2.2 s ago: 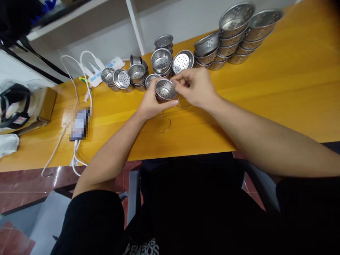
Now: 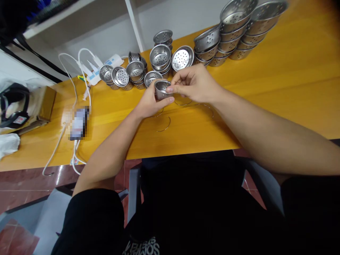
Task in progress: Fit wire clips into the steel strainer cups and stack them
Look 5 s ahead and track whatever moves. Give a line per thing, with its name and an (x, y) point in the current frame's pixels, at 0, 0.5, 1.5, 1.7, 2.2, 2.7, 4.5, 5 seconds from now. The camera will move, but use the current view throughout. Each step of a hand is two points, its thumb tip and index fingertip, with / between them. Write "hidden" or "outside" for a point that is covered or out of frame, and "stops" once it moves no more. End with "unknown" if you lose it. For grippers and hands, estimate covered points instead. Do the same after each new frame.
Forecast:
steel strainer cup: (163, 89) (162, 85) (134, 66) (137, 68) (150, 73) (150, 77) stops
tall stack of strainer cups: (163, 38) (163, 38) (163, 38) (163, 38) (163, 38) (163, 38) hidden (167, 27)
curved wire clip: (167, 89) (170, 83) hidden hidden hidden hidden hidden hidden
left hand: (172, 103)/(166, 83) (168, 100)/(163, 76) (145, 78)/(126, 56) (146, 78)/(128, 59) (156, 84)/(142, 63) (157, 87)/(144, 68) (154, 95)/(142, 100) (153, 93)/(142, 99)
right hand: (159, 94)/(172, 90) (163, 87)/(169, 85) (166, 84)/(165, 62) (165, 84)/(165, 71) (163, 88)/(164, 77) (165, 88)/(164, 81) unknown

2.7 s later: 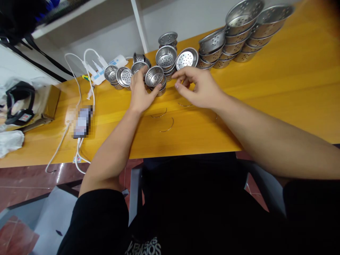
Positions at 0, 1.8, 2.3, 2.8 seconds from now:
tall stack of strainer cups: (168, 40) hidden (172, 29) (181, 41)
left hand: (161, 88)/(148, 69) (158, 95)/(146, 100) (157, 93)/(146, 99) (166, 88)/(152, 61)

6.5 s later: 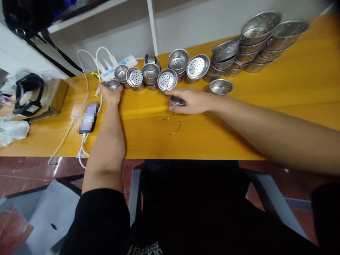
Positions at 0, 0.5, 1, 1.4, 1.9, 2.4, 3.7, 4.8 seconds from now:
steel strainer cup: (167, 80) (168, 70) stops
short stack of strainer cups: (167, 91) (167, 81) stops
steel strainer cup: (177, 102) (178, 90) (193, 93) (194, 87) (180, 92) (172, 90) (166, 89) (176, 93)
curved wire clip: (220, 116) (220, 116) (220, 116) (220, 116) (220, 116) (220, 118) (199, 96) (190, 90)
right hand: (168, 110)/(161, 96) (168, 97)/(164, 84) (182, 104)/(180, 84) (188, 99)/(188, 73) (175, 108)/(176, 78) (214, 115)/(224, 112) (188, 97)/(190, 97) (180, 91)/(184, 92)

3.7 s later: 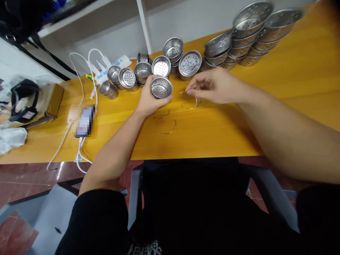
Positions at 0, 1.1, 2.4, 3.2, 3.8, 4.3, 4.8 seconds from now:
steel strainer cup: (161, 88) (174, 91) (172, 91) (172, 89) (178, 86) (176, 79) (176, 79)
steel strainer cup: (218, 81) (218, 81) (218, 81) (218, 81) (218, 81) (213, 84) (209, 86)
curved wire clip: (192, 94) (182, 88) (179, 87) hidden hidden hidden hidden
left hand: (173, 99)/(162, 79) (181, 100)/(174, 86) (177, 102)/(171, 82) (174, 103)/(170, 81) (171, 98)/(165, 92) (170, 98)/(168, 94) (172, 100)/(171, 95)
right hand: (182, 95)/(185, 95) (172, 90)/(178, 90) (172, 91)/(177, 85) (171, 105)/(167, 97) (177, 94)/(176, 93) (195, 76)/(190, 78) (206, 89)/(212, 91)

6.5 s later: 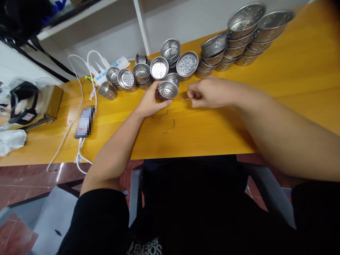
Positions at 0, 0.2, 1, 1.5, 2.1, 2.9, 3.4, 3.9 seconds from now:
curved wire clip: (186, 99) (185, 90) (185, 80) (181, 77) (178, 84) (174, 84) (175, 87) (175, 94)
left hand: (173, 103)/(167, 84) (170, 102)/(165, 82) (174, 103)/(164, 82) (170, 103)/(165, 79) (173, 109)/(169, 82) (182, 107)/(172, 82) (176, 102)/(173, 87) (179, 105)/(175, 85)
right hand: (193, 103)/(191, 102) (190, 94)/(185, 94) (182, 85)/(179, 79) (176, 85)/(182, 82) (171, 91)/(175, 87) (168, 90)/(171, 85) (169, 91)/(174, 90) (174, 98)/(179, 91)

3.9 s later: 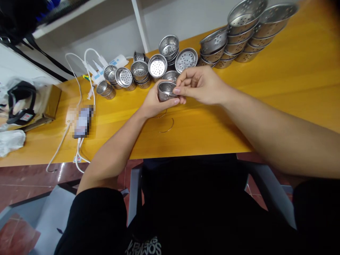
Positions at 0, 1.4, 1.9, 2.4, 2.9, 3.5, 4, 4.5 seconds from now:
steel strainer cup: (171, 75) (171, 75) (173, 84) (171, 98) (172, 99) (168, 89) stops
steel strainer cup: (167, 91) (165, 87) (159, 81) (168, 86) (170, 89) (168, 80) stops
left hand: (177, 103)/(173, 83) (171, 103)/(166, 78) (165, 92)/(155, 71) (170, 99)/(163, 79) (173, 103)/(167, 82) (166, 94)/(160, 91) (121, 58)/(111, 71) (134, 81)/(122, 82)
right hand: (171, 97)/(177, 90) (174, 87)/(167, 87) (171, 97)/(168, 92) (170, 98)/(169, 78) (171, 101)/(175, 92) (171, 98)/(170, 94) (172, 103)/(172, 100) (173, 103)/(172, 100)

